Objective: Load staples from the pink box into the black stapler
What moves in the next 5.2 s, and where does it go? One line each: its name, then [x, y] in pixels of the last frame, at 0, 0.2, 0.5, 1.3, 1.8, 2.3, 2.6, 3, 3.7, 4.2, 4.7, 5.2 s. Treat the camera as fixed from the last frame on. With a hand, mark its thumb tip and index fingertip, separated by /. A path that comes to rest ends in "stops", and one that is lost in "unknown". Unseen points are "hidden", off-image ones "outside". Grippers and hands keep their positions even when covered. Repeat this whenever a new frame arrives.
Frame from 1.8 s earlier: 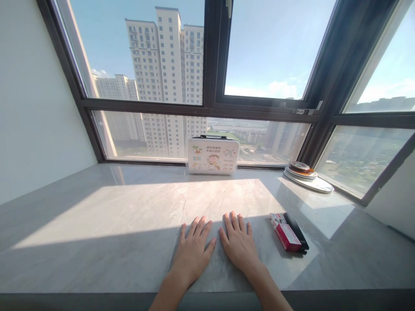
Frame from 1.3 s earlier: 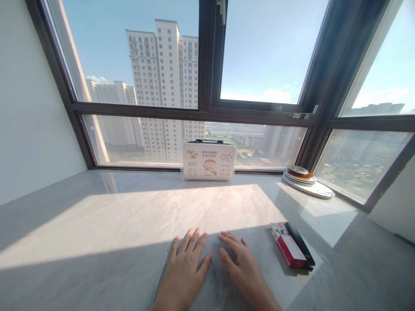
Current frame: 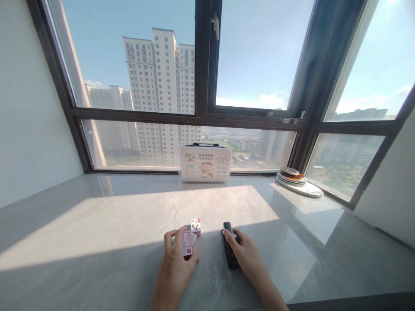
black stapler: [230, 244] [229, 244] [229, 245] [220, 237] [195, 236] [216, 238] [217, 239] [217, 239] [216, 233] [211, 236] stops
pink staple box: [187, 254] [189, 249] [189, 249] [208, 275] [208, 275] [208, 275] [209, 269] [199, 265] [200, 266] [191, 266] [199, 264] [202, 265]
pink staple box: [187, 241] [171, 225] [158, 241] [138, 261] stops
pink staple box: [193, 239] [176, 226] [169, 228] stops
left hand: [191, 244]/[187, 228] [177, 230]/[175, 217] [162, 242]/[164, 232] [208, 283]/[216, 254] [195, 273]/[193, 248] [199, 273]/[196, 246] [203, 285]/[200, 264] [194, 277]/[198, 263] [193, 277]/[196, 260] [191, 277]/[193, 263] [188, 259]/[187, 276] [195, 255]/[200, 252]
right hand: [228, 230]/[227, 239] [227, 231]/[226, 239] [225, 235]/[228, 231] [223, 239]/[219, 231] [187, 243]/[193, 234] [240, 230]/[237, 234] [223, 248]/[228, 262] [209, 255]/[215, 267] [195, 242]/[196, 243] [196, 269]/[195, 271] [208, 255]/[221, 273] [230, 216]/[227, 213]

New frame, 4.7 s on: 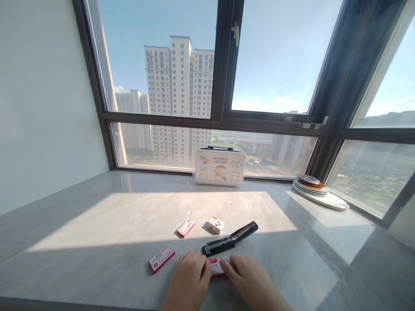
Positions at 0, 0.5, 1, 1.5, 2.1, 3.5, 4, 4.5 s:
black stapler: [230, 240] [230, 239] [213, 243] [220, 244] [223, 243] [200, 236] [180, 231] [190, 232]
pink staple box: [217, 266] [221, 267] [221, 267] [171, 270] [186, 248] hidden hidden [166, 247]
pink staple box: [161, 257] [161, 257] [161, 257] [164, 254] hidden hidden hidden [156, 247]
pink staple box: [185, 228] [185, 228] [185, 228] [185, 228] [190, 226] [179, 225] [164, 223] [164, 228]
small white printed box: [215, 225] [215, 225] [215, 225] [215, 225] [215, 225] [189, 226] [172, 226] [173, 227]
left hand: [208, 260]/[206, 276] [214, 257]/[218, 254] [221, 269]/[220, 261] [171, 273]/[170, 269] [193, 248]/[197, 224] [187, 239]/[191, 227] [167, 237]/[173, 227] [193, 241]/[199, 230]
right hand: [227, 258]/[239, 278] [249, 222]/[244, 218] [211, 249]/[212, 239] [219, 247]/[219, 238] [224, 244]/[223, 237] [197, 233]/[196, 235] [179, 235]/[176, 235] [221, 236]/[217, 230]

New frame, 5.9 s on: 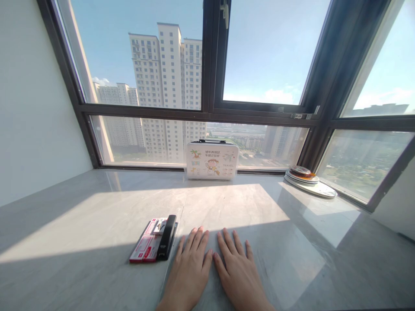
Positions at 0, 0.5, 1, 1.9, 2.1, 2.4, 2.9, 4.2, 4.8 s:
black stapler: [167, 237] [167, 237] [167, 237] [167, 237] [167, 237] [167, 237] [182, 230] [221, 234] [221, 234]
pink staple box: [152, 249] [152, 249] [152, 249] [152, 249] [152, 249] [152, 249] [152, 249] [157, 249] [219, 259]
left hand: [211, 252]/[212, 232] [211, 253]/[211, 233] [210, 252]/[211, 233] [210, 252]/[211, 233] [210, 253]/[211, 233] [206, 271]/[211, 248] [189, 282]/[190, 263] [165, 271]/[162, 249] [205, 270]/[209, 252]

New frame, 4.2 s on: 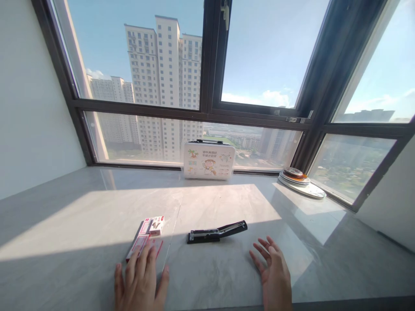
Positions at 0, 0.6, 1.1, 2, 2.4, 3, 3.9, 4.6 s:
black stapler: [217, 233] [217, 233] [217, 233] [217, 233] [217, 233] [213, 238] [219, 237] [200, 241]
pink staple box: [154, 248] [214, 257] [204, 258] [212, 259] [214, 260] stops
left hand: [162, 268]/[159, 248] [201, 267]/[205, 250] [200, 268]/[204, 249] [199, 270]/[203, 247] [201, 256]/[201, 258] [196, 250]/[195, 245] [197, 251]/[197, 243] [194, 254]/[193, 250]
right hand: [268, 246]/[265, 237] [226, 250]/[230, 261] [212, 256]/[208, 258] [225, 253]/[224, 254] [222, 271]/[220, 260] [206, 242]/[203, 241] [231, 236]/[230, 242] [203, 247]/[205, 240]

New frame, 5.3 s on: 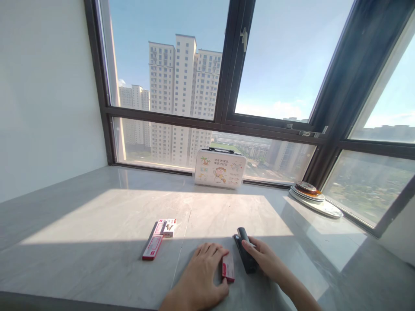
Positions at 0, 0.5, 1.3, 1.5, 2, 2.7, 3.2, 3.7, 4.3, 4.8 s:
black stapler: [246, 250] [227, 256] [227, 256] [228, 256] [227, 255] [228, 255] [230, 255] [230, 255] [227, 254] [225, 252]
pink staple box: [228, 267] [217, 264] [223, 271] [223, 271] [223, 271] [223, 271] [223, 271] [223, 271] [219, 276] [216, 274]
pink staple box: [152, 247] [152, 247] [186, 262] [211, 256] [227, 264] [227, 264] [227, 264] [227, 264] [220, 271] [216, 270]
pink staple box: [160, 228] [160, 228] [160, 228] [160, 228] [172, 240] [193, 261] [220, 259] [219, 259] [217, 258] [216, 256]
small white printed box: [170, 227] [170, 227] [170, 227] [170, 227] [170, 227] [170, 227] [170, 227] [172, 227] [210, 235] [212, 236]
left hand: [225, 283]/[232, 256] [214, 285]/[217, 242] [185, 279]/[187, 259] [212, 273]/[209, 246] [178, 229]/[182, 220] [193, 274]/[193, 251] [224, 288]/[225, 245] [174, 220]/[169, 230] [213, 230]/[205, 255] [217, 234]/[208, 261]
right hand: [244, 242]/[239, 247] [226, 249]/[219, 249] [229, 251]/[225, 245] [229, 251]/[225, 245] [229, 251]/[225, 246] [230, 251]/[226, 246] [231, 251]/[226, 246] [235, 249]/[230, 244] [223, 279]/[220, 262] [224, 278]/[218, 263]

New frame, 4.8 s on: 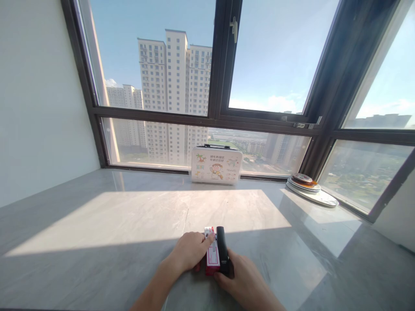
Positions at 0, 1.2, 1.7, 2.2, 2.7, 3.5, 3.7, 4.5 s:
black stapler: [222, 250] [298, 243] stops
pink staple box: [212, 273] [293, 258] stops
pink staple box: [212, 270] [293, 255] [290, 254] stops
pink staple box: [213, 254] [291, 244] stops
small white printed box: [209, 233] [276, 227] stops
left hand: [214, 232]/[206, 259] [287, 225]/[279, 245] [218, 227]/[218, 235] [218, 255]/[214, 234] [215, 254]/[214, 235] [212, 255]/[212, 237] [213, 256]/[212, 238] [213, 252]/[213, 234]

